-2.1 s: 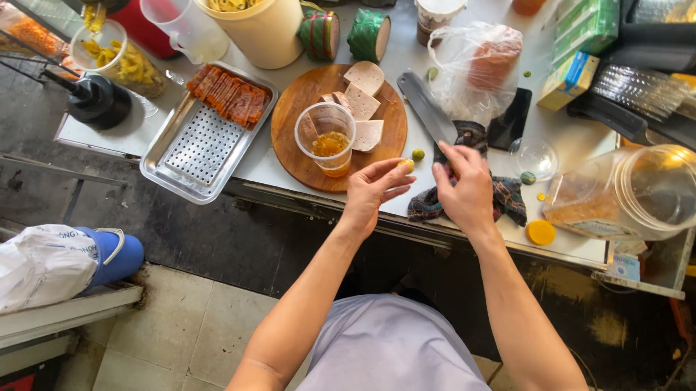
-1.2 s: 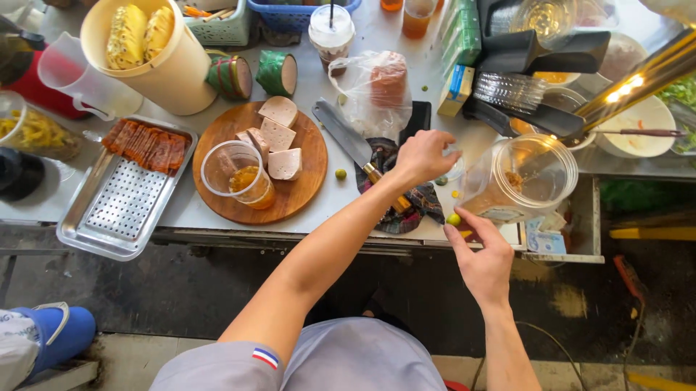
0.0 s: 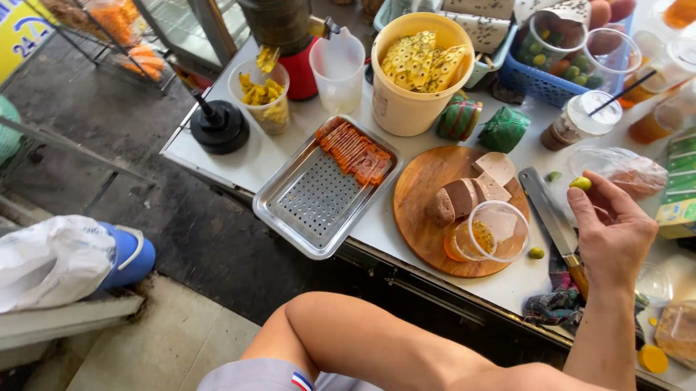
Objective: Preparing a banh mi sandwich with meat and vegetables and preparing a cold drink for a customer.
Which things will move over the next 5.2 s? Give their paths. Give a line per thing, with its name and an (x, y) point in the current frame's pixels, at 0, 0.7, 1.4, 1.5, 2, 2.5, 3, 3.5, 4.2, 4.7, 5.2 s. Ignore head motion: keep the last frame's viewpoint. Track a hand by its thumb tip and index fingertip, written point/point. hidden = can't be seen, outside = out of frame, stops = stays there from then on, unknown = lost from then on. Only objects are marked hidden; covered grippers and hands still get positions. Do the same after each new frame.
small red strainer: hidden hidden (356, 43) (356, 43) (349, 12) outside outside (508, 216) (491, 226) stops
cut calamansi fruit: (581, 184) (659, 262) (616, 318) (609, 318) (609, 317) (613, 319) (601, 205) (550, 211) hidden hidden (504, 216)
left hand: (568, 203)/(575, 202) outside (345, 46)/(336, 34) (349, 48)/(343, 36) (350, 58)/(354, 45) outside outside (450, 223)/(452, 214) (468, 228)/(456, 239) stops
right hand: (573, 192)/(588, 173) (646, 270)/(659, 263) (604, 318)/(620, 316) (599, 320)/(615, 319) (598, 319)/(616, 318) (603, 318)/(619, 314) (598, 219)/(608, 198) (564, 217)/(552, 196) (494, 224)/(503, 216) (487, 225)/(511, 221) (490, 229)/(514, 224)

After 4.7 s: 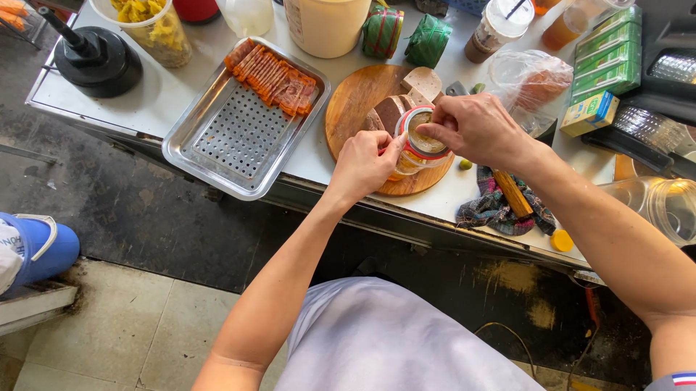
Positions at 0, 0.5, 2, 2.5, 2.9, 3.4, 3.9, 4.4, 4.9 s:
cut calamansi fruit: hidden (437, 119) (481, 131) (424, 128) (426, 123) (424, 121) hidden hidden hidden
left hand: (405, 137)/(394, 154) (405, 138)/(395, 155) (403, 137)/(393, 156) (401, 139)/(394, 155) (402, 139)/(394, 156) (403, 139)/(397, 155) (404, 139)/(397, 155) (403, 135)/(397, 159) (402, 143)/(416, 172)
right hand: (421, 132)/(443, 125) (424, 134)/(446, 127) (485, 135)/(476, 125) (424, 132)/(427, 121) (424, 133)/(435, 118) (422, 134)/(436, 117) (424, 118)/(446, 129) (459, 127)/(474, 140) (442, 164)/(431, 195)

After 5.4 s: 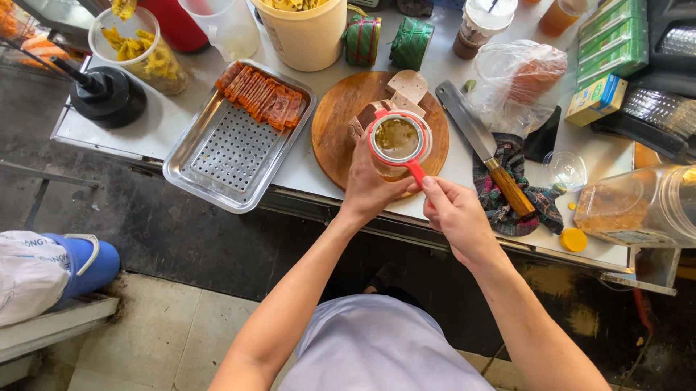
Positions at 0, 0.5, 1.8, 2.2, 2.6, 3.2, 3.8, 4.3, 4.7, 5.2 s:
clear plastic drink cup: (395, 163) (325, 193) outside outside outside outside outside (41, 233) (227, 342) outside
small red strainer: (397, 139) (309, 186) outside outside outside (43, 89) (103, 33) (111, 62) hidden hidden
cut calamansi fruit: hidden hidden outside outside outside outside outside (6, 239) outside outside
left hand: (419, 179)/(379, 121) (346, 201)/(283, 161) outside outside outside outside outside (36, 270)/(6, 209) outside/(224, 364) outside
right hand: (428, 180)/(415, 193) (375, 195)/(361, 208) outside outside (58, 171)/(53, 172) (111, 136)/(114, 126) (141, 59)/(147, 59) (158, 113)/(165, 107) outside/(374, 388) outside

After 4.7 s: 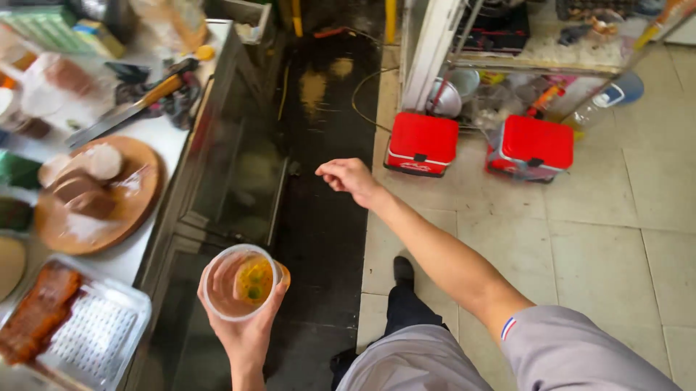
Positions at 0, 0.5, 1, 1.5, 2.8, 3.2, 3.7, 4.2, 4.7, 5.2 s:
clear plastic drink cup: (244, 282) (411, 105) (399, 123) (396, 114) (401, 122) (401, 124) (403, 126) (404, 131) stops
cut calamansi fruit: (253, 286) (417, 104) (400, 122) (399, 118) (402, 125) (403, 127) (404, 129) (404, 134) hidden hidden
red cooler lid: (424, 137) (424, 137) (427, 133) (439, 99) (439, 105) stops
perforated metal ice spoon: hidden hidden hidden (417, 117) (424, 132) (423, 139) (421, 142) (423, 138) (438, 129) (417, 140)
left hand: (283, 283)/(220, 260) (430, 110)/(398, 93) (412, 128)/(391, 117) (408, 117)/(388, 110) (414, 124)/(392, 115) (414, 126)/(392, 117) (416, 128)/(395, 119) (416, 132)/(396, 124) stops
right hand: (324, 169)/(321, 176) (444, 149)/(442, 151) (422, 158)/(420, 164) (426, 115)/(423, 117) (436, 147)/(437, 149) (432, 152)/(433, 152) (426, 155)/(426, 157) (426, 151)/(424, 154) (447, 141)/(446, 142) (419, 151)/(418, 152)

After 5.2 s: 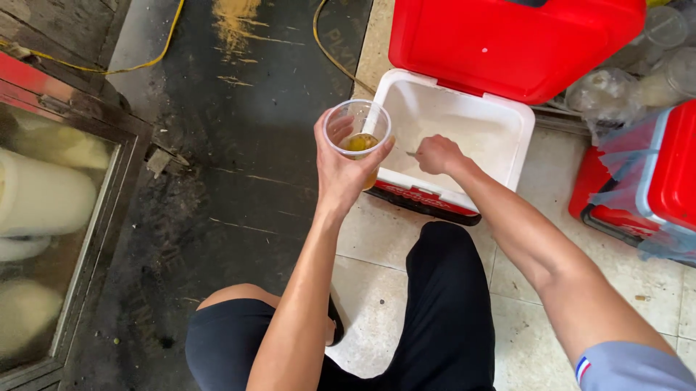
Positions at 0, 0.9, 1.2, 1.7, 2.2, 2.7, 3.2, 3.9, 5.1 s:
clear plastic drink cup: (358, 136) (408, 133) (412, 130) (356, 122) (345, 118) (354, 129) (392, 133) (354, 122) (384, 140)
perforated metal ice spoon: (412, 154) (536, 126) (510, 120) (436, 130) (412, 147) (412, 162) (518, 121) (419, 120) (499, 143)
left hand: (390, 142)/(335, 106) (433, 150)/(390, 105) (440, 153)/(394, 103) (389, 137)/(333, 98) (380, 135)/(325, 93) (387, 138)/(333, 101) (417, 148)/(375, 109) (390, 134)/(331, 100) (412, 153)/(367, 116)
right hand: (424, 157)/(424, 158) (551, 140)/(541, 126) (519, 154)/(511, 127) (450, 153)/(451, 151) (439, 159)/(440, 161) (435, 164)/(429, 168) (540, 128)/(528, 123) (437, 142)/(430, 128) (525, 127)/(513, 126)

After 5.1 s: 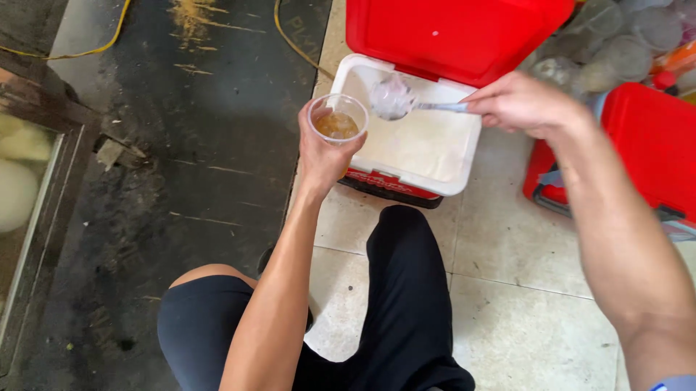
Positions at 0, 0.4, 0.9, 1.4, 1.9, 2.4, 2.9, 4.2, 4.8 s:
clear plastic drink cup: (337, 122) (383, 113) (317, 105) (303, 115) (300, 115) (311, 117) (361, 122) outside hidden
red cooler lid: (451, 36) (451, 36) (451, 36) (451, 36) (451, 36) (451, 36) (451, 36) (406, 42) hidden
perforated metal ice spoon: (419, 105) (414, 105) (383, 104) (358, 132) (366, 138) (374, 144) (433, 92) hidden hidden
left hand: (365, 134)/(320, 98) (408, 132)/(365, 82) (352, 116)/(293, 80) (340, 127)/(281, 89) (336, 127)/(279, 91) (345, 128)/(292, 93) (389, 138)/(344, 95) (77, 23)/outside unknown
right hand: (471, 108)/(461, 108) (467, 160)/(458, 139) (408, 129)/(401, 117) (385, 136)/(384, 137) (368, 139)/(366, 135) (404, 144)/(399, 149) (499, 123)/(487, 107) (474, 83)/(492, 39) unknown

